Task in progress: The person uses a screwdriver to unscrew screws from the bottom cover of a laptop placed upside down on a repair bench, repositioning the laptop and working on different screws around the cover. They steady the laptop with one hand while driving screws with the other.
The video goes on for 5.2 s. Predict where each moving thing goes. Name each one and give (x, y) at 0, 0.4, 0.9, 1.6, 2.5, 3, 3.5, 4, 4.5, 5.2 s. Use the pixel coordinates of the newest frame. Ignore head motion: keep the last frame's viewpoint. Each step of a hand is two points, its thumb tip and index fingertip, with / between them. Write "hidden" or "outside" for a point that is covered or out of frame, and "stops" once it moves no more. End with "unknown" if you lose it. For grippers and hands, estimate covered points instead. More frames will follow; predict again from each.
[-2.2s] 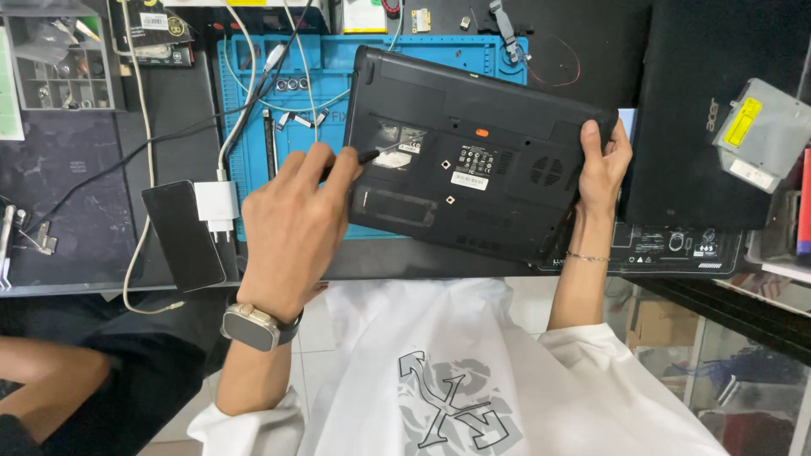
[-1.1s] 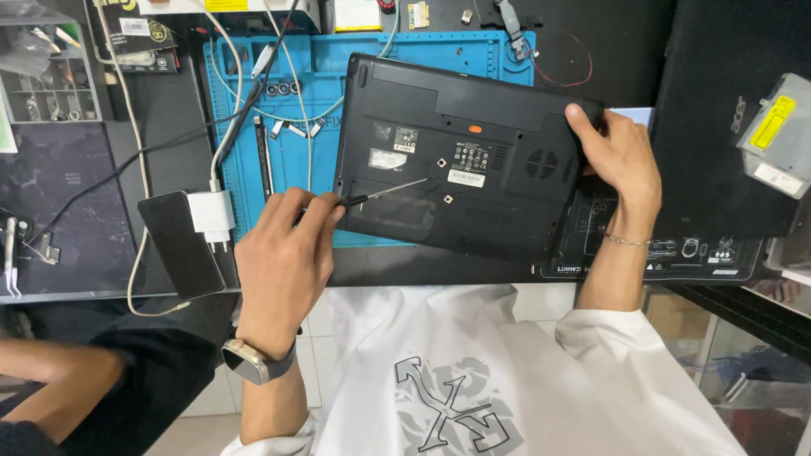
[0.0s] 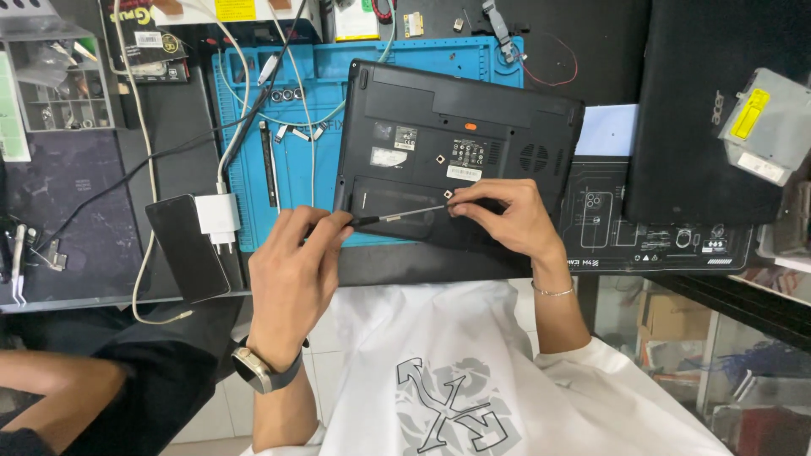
black-handled screwdriver: (380, 219) (392, 218) (411, 167) hidden hidden hidden hidden hidden (385, 202) (382, 202)
left hand: (345, 228)/(345, 215) (364, 225)/(357, 217) (388, 192)/(393, 178) (435, 182)/(426, 167) (459, 167)/(454, 158) (453, 164)/(449, 155) (451, 168)/(446, 156) (429, 172)/(428, 154) (360, 205)/(353, 200) (357, 212)/(356, 213)
right hand: (457, 209)/(455, 197) (459, 209)/(455, 201) (450, 196)/(456, 167) (450, 196)/(455, 166) (455, 194)/(465, 155) (456, 196)/(463, 161) (460, 197)/(464, 160) (450, 196)/(456, 166) (447, 208)/(450, 175) (448, 174)/(449, 169)

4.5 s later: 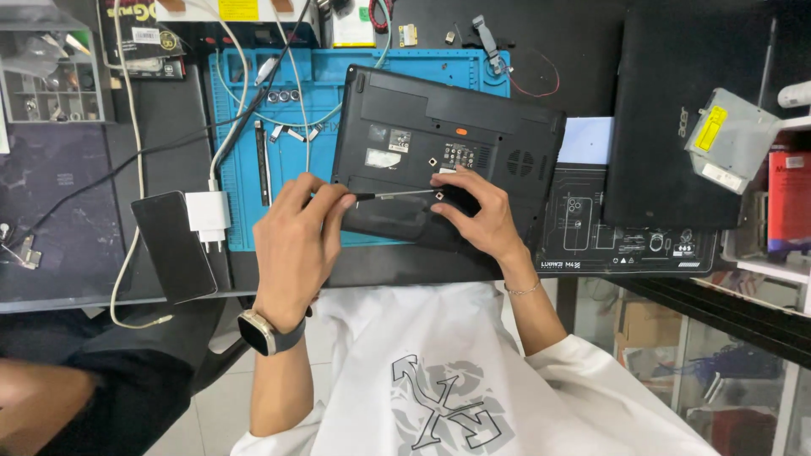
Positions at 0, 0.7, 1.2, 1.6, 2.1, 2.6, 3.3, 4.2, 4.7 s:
black-handled screwdriver: (375, 196) (370, 202) (369, 242) (365, 254) (372, 258) (394, 253) (369, 251) (407, 227) (415, 222)
left hand: (351, 199)/(344, 194) (345, 211)/(344, 212) (362, 234)/(364, 247) (360, 247)/(362, 258) (367, 255)/(366, 262) (387, 254)/(385, 250) (343, 255)/(343, 256) (380, 230)/(379, 233) (385, 225)/(385, 227)
right hand: (433, 208)/(435, 177) (433, 176)/(435, 171) (397, 225)/(395, 219) (397, 236)/(393, 229) (403, 247)/(405, 240) (421, 252)/(425, 248) (468, 234)/(471, 232) (477, 205)/(476, 201) (482, 203)/(477, 201)

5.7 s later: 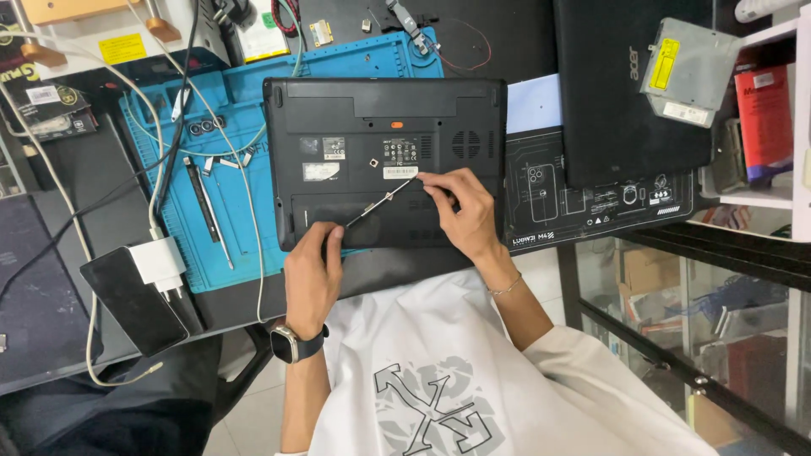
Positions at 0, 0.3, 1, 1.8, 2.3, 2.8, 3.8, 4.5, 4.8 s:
black-handled screwdriver: (362, 215) (349, 215) (371, 235) (378, 229) (385, 224) (399, 199) (230, 121) (200, 165) (213, 158)
left hand: (337, 229)/(336, 231) (327, 232)/(327, 233) (340, 241)/(340, 238) (352, 232)/(346, 227) (358, 225)/(353, 219) (374, 206)/(368, 202) (207, 144)/(236, 152) (184, 188)/(221, 202) (194, 188)/(231, 200)
right hand: (430, 188)/(425, 179) (430, 191)/(427, 184) (442, 202)/(443, 199) (444, 225)/(444, 217) (438, 230)/(439, 222) (501, 174)/(505, 150) (487, 106)/(496, 93) (473, 92)/(480, 67) (465, 101)/(474, 72)

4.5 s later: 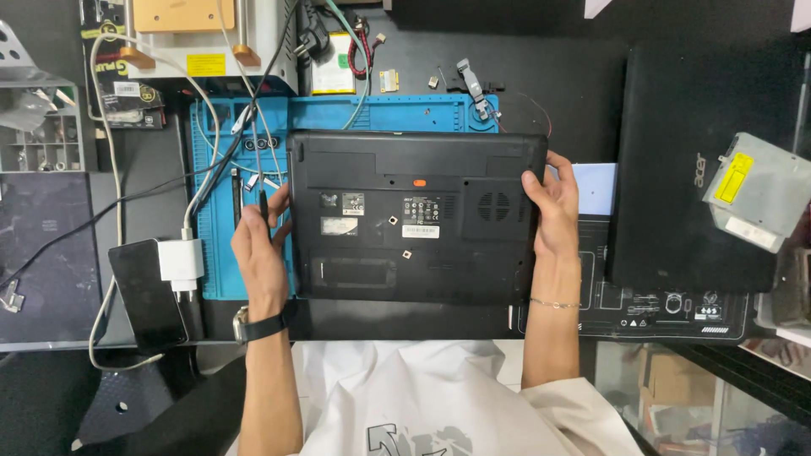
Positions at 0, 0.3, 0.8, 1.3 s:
black-handled screwdriver: (262, 193) (275, 188) (272, 182) (284, 187)
left hand: (242, 209)/(270, 227) (251, 211)/(279, 227) (248, 202)/(275, 219) (261, 208)/(279, 203)
right hand: (526, 176)/(538, 153) (516, 182)/(531, 156) (517, 172)/(533, 155) (487, 170)/(525, 134)

